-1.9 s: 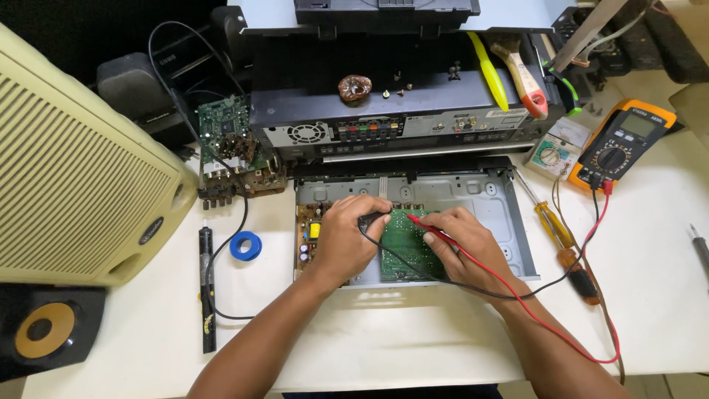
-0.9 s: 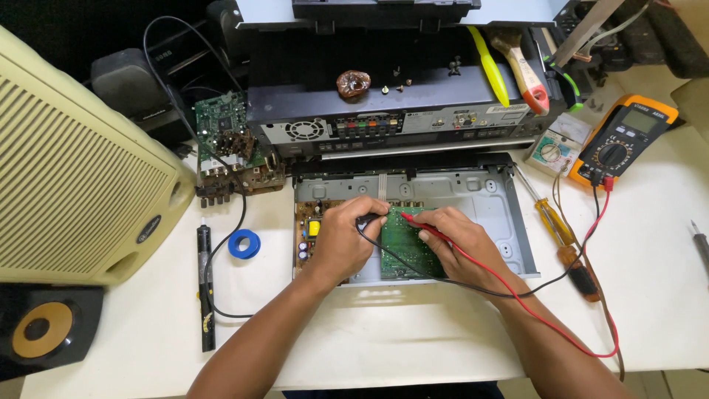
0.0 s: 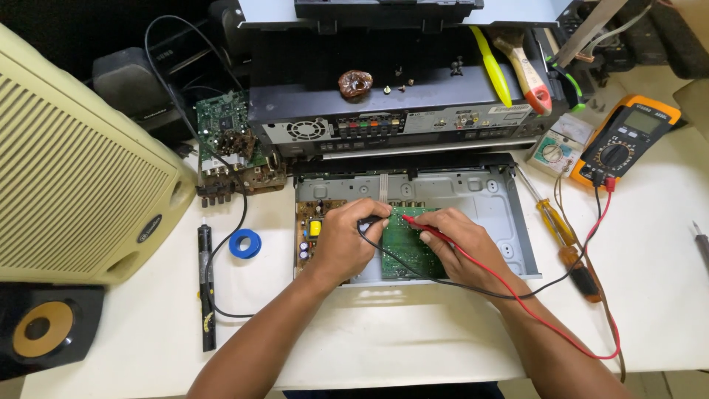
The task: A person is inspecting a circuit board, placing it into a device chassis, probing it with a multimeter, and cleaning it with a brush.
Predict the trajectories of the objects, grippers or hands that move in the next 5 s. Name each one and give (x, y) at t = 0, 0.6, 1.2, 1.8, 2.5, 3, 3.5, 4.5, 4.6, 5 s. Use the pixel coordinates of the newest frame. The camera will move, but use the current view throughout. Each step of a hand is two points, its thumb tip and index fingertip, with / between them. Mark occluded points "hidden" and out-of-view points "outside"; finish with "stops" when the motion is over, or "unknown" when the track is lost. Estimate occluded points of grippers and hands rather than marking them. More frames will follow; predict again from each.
red multimeter probe: (424, 227) (424, 228) (424, 228) (423, 227) (423, 228) (457, 217) (455, 222) stops
right hand: (425, 233)/(416, 222) (425, 233)/(416, 221) (424, 235)/(416, 222) (424, 235)/(415, 224) (425, 236)/(415, 225) (461, 220)/(455, 210) (458, 223)/(448, 215) stops

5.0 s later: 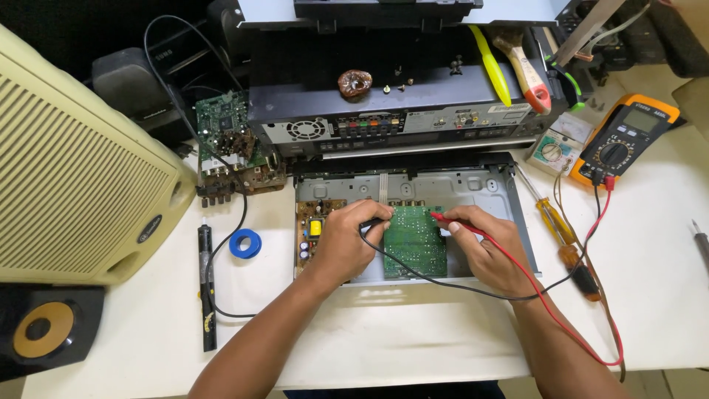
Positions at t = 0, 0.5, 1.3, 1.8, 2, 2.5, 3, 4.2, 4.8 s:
red multimeter probe: (453, 222) (453, 222) (452, 221) (453, 219) (453, 220) (453, 220) (440, 234) (445, 224) (444, 224)
black multimeter probe: (372, 222) (379, 234) stops
left hand: (387, 222)/(390, 220) (397, 233)/(400, 232) stops
right hand: (455, 221)/(444, 215) (455, 221)/(445, 215) (455, 222)/(445, 214) (455, 222)/(445, 212) (455, 221)/(446, 212) (454, 221)/(443, 212) (441, 235)/(429, 228) (446, 226)/(434, 216) (445, 226)/(434, 217)

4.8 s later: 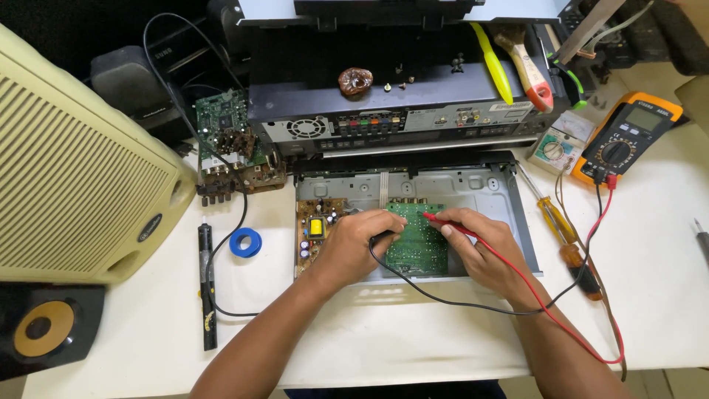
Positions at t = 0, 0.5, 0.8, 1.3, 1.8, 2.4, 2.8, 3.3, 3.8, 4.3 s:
left hand: (397, 235)/(403, 235) (397, 235)/(403, 234) (397, 235)/(403, 235) (397, 234)/(402, 235) (397, 235)/(402, 235) (397, 234)/(402, 235) (396, 234)/(403, 235) (397, 234)/(403, 234) (395, 226)/(398, 225) (394, 224)/(396, 222)

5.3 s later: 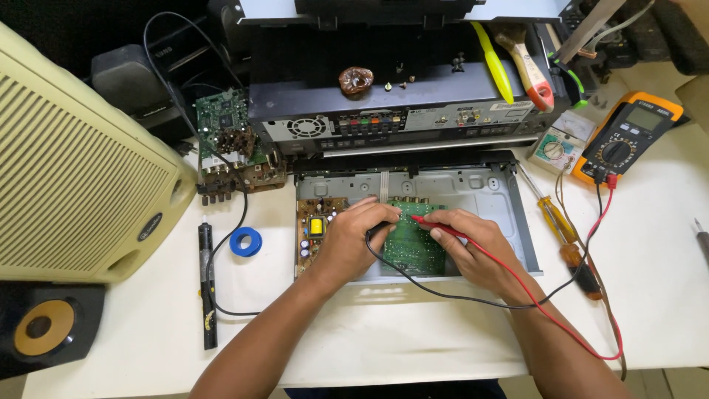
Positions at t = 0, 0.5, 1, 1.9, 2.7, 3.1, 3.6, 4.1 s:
red multimeter probe: (434, 225) (435, 223) (435, 224) (452, 215) (443, 232) stops
right hand: (435, 229)/(423, 219) (436, 228)/(425, 217) (435, 227)/(423, 216) (454, 218)/(444, 208) (440, 232)/(431, 227) stops

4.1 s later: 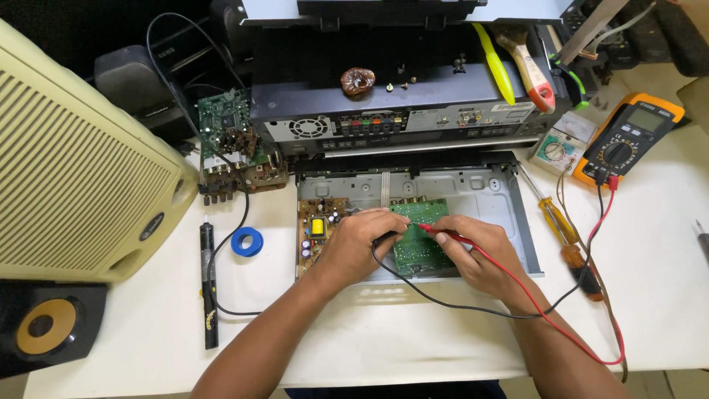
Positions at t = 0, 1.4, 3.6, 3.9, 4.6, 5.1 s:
green circuit board: (421, 237) (421, 237) (420, 234) (425, 227) (404, 225) (404, 226)
red multimeter probe: (441, 232) (468, 233) hidden hidden hidden hidden
black multimeter probe: (385, 235) (392, 219) hidden hidden hidden hidden
neon yellow toothbrush: (495, 64) (495, 64) (495, 64) (495, 64) (495, 64) (500, 34)
paintbrush with red-tipped wooden handle: (528, 69) (528, 69) (528, 69) (528, 69) (529, 31) (531, 41)
left hand: (401, 234)/(407, 233) (403, 231)/(403, 217) (400, 249)/(382, 192) (406, 242)/(391, 193) (386, 236)/(385, 197) (385, 236)/(376, 190)
right hand: (440, 232)/(430, 229) (466, 242)/(462, 231) unknown

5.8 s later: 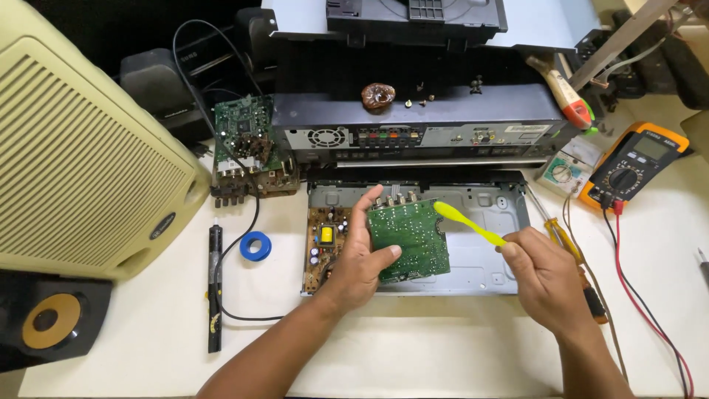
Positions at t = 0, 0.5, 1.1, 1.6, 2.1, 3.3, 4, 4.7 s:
green circuit board: (408, 239) (404, 235) (403, 236) (404, 242) (405, 244) (419, 246) (415, 211) (410, 213)
neon yellow toothbrush: (479, 229) (476, 202) (480, 216) (483, 224) (454, 256) (507, 209) (538, 201) (514, 202)
left hand: (400, 249)/(382, 189) (398, 247)/(376, 190) (392, 236)/(372, 188) (361, 214)/(378, 194) (347, 214)/(383, 192) (395, 263)/(395, 216) (388, 241)/(387, 193) (405, 264)/(374, 203)
right hand: (509, 245)/(502, 257) (503, 229)/(509, 240) (515, 230)/(512, 242) (510, 228)/(512, 236) (481, 251)/(489, 253) (471, 230)/(450, 227) (457, 230)/(460, 214) (515, 216)/(491, 213)

